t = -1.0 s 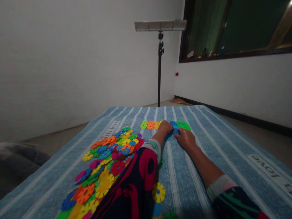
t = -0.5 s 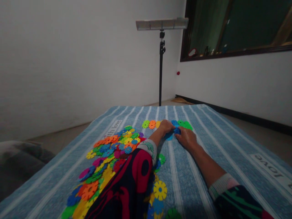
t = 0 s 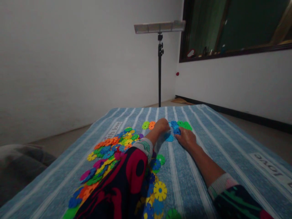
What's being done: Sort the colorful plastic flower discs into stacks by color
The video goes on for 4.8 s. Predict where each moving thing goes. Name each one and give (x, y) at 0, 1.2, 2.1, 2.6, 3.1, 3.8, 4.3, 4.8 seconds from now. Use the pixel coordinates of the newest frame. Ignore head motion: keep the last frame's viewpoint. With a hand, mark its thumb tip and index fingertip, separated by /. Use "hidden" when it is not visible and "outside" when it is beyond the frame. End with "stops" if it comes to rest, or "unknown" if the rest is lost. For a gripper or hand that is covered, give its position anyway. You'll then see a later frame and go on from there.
left hand: (169, 129)/(168, 130) (175, 125)/(175, 123) (174, 127)/(173, 125) unknown
right hand: (176, 134)/(178, 131) (177, 134)/(179, 133) (176, 134)/(178, 133) (176, 134)/(179, 133) (176, 134)/(179, 131) (180, 135)/(181, 127) (186, 127)/(187, 125) (169, 139)/(174, 138)

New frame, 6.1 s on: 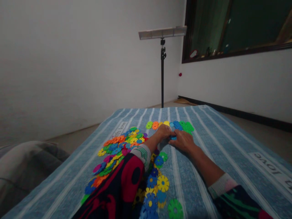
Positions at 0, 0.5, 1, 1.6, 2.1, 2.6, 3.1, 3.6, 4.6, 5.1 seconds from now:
bunch of light blue flower discs: (173, 137) (196, 150) (224, 171) (231, 181) stops
blue flower disc: hidden hidden hidden hidden hidden (149, 215) (149, 215) (147, 215) (180, 128) (178, 128)
left hand: (174, 135)/(171, 136) (166, 141)/(161, 144) (116, 154)/(117, 158) (100, 157)/(103, 156) (107, 155)/(108, 154) (112, 153)/(113, 152) (113, 153)/(115, 153) (113, 153)/(115, 152) (111, 153)/(111, 153) (110, 154)/(111, 153)
right hand: (170, 141)/(174, 136) (197, 155)/(200, 153) (219, 175)/(228, 173) (184, 180)/(185, 173) (155, 179)/(157, 176) (168, 166)/(167, 168) (155, 183)/(155, 184) outside (182, 127)/(180, 129) (179, 132)/(175, 129)

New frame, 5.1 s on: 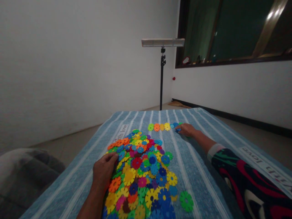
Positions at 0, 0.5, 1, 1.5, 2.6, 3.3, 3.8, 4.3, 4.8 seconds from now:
blue flower disc: (168, 212) (168, 212) (168, 212) (168, 212) (168, 216) (184, 131) (182, 130) stops
right hand: (180, 132)/(176, 129) (178, 134)/(175, 135) (177, 167)/(176, 170) (168, 204)/(167, 196) outside (186, 132)/(185, 133) (185, 131)/(182, 130) (187, 138)/(187, 138) (173, 180)/(173, 182)

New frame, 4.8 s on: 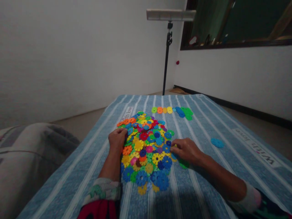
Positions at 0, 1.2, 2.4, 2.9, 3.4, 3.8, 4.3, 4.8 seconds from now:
green flower disc: (184, 164) (183, 150) (187, 116) (187, 115) (189, 117) stops
right hand: (172, 149)/(172, 150) (187, 150)/(188, 150) (183, 118)/(189, 118) (184, 118)/(189, 118) (187, 119)/(189, 121) (181, 133)/(180, 132) (174, 146)/(172, 148) (173, 139)/(169, 137)

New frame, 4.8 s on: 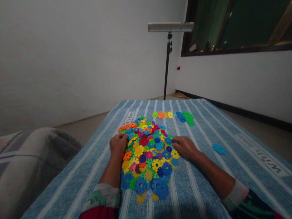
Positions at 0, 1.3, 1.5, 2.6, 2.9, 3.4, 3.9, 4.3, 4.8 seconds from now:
blue flower disc: (167, 155) (167, 155) (167, 155) (167, 155) (167, 155) (166, 153) (181, 120) stops
right hand: (174, 144)/(171, 142) (181, 125)/(182, 120) (181, 122)/(181, 117) (176, 127)/(174, 125) (168, 152)/(165, 151) (168, 157)/(166, 153) (181, 123)/(183, 119) (182, 123)/(183, 121) (182, 123)/(179, 120)

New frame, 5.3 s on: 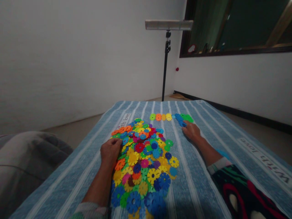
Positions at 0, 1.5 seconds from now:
right hand: (184, 127)/(183, 121) (169, 185)/(166, 182)

